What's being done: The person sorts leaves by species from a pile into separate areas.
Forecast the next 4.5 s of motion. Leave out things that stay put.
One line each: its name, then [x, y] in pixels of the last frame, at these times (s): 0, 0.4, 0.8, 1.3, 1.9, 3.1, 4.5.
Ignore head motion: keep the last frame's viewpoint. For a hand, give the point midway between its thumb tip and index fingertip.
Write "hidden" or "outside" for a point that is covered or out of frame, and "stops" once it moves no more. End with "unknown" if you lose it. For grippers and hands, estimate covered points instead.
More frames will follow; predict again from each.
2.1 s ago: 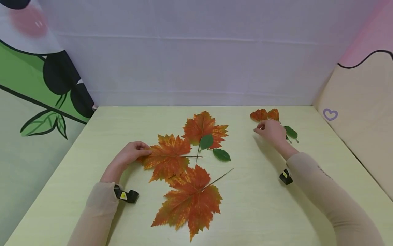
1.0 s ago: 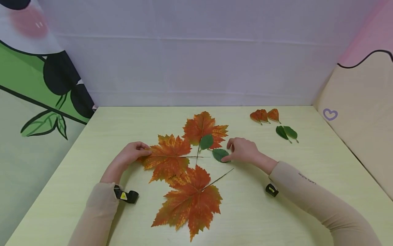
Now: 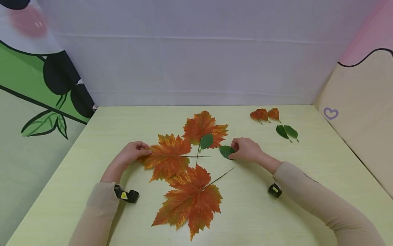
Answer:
small green oval leaf: [227, 152] [235, 146] [245, 139] [260, 131] [273, 127] stops
right hand: [225, 153] [232, 147] [242, 138] [256, 128] [266, 124] [266, 125] [204, 137]

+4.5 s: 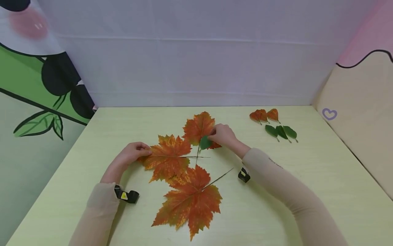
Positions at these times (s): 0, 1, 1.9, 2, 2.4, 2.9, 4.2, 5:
small green round leaf: [206, 142] [207, 143] [228, 134] [234, 134] [249, 134] [258, 136] stops
medium orange-yellow maple leaf: [168, 157] [168, 157] [168, 157] [168, 157] [168, 157] [167, 156] [162, 147] [164, 147]
left hand: [146, 151] [146, 151] [147, 150] [146, 150] [147, 150] [147, 147] [137, 137] [142, 137]
right hand: [204, 137] [201, 143] [225, 132] [229, 132] [245, 132] [254, 134] [227, 125] [212, 128]

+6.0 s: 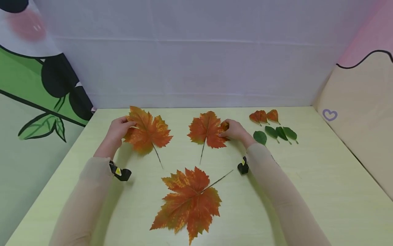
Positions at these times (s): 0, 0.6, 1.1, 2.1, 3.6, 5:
medium orange-yellow maple leaf: [147, 131] [135, 129] [136, 129] [138, 128] [131, 129] [131, 129]
left hand: [132, 121] [121, 119] unknown

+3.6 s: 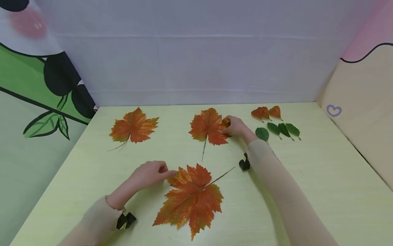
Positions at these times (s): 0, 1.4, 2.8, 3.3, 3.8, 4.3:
large orange maple leaf: [192, 198] [199, 199] [213, 193] [198, 182] [184, 169] [182, 163]
left hand: [165, 175] [173, 211] [186, 197] [176, 180] [164, 163] [160, 155]

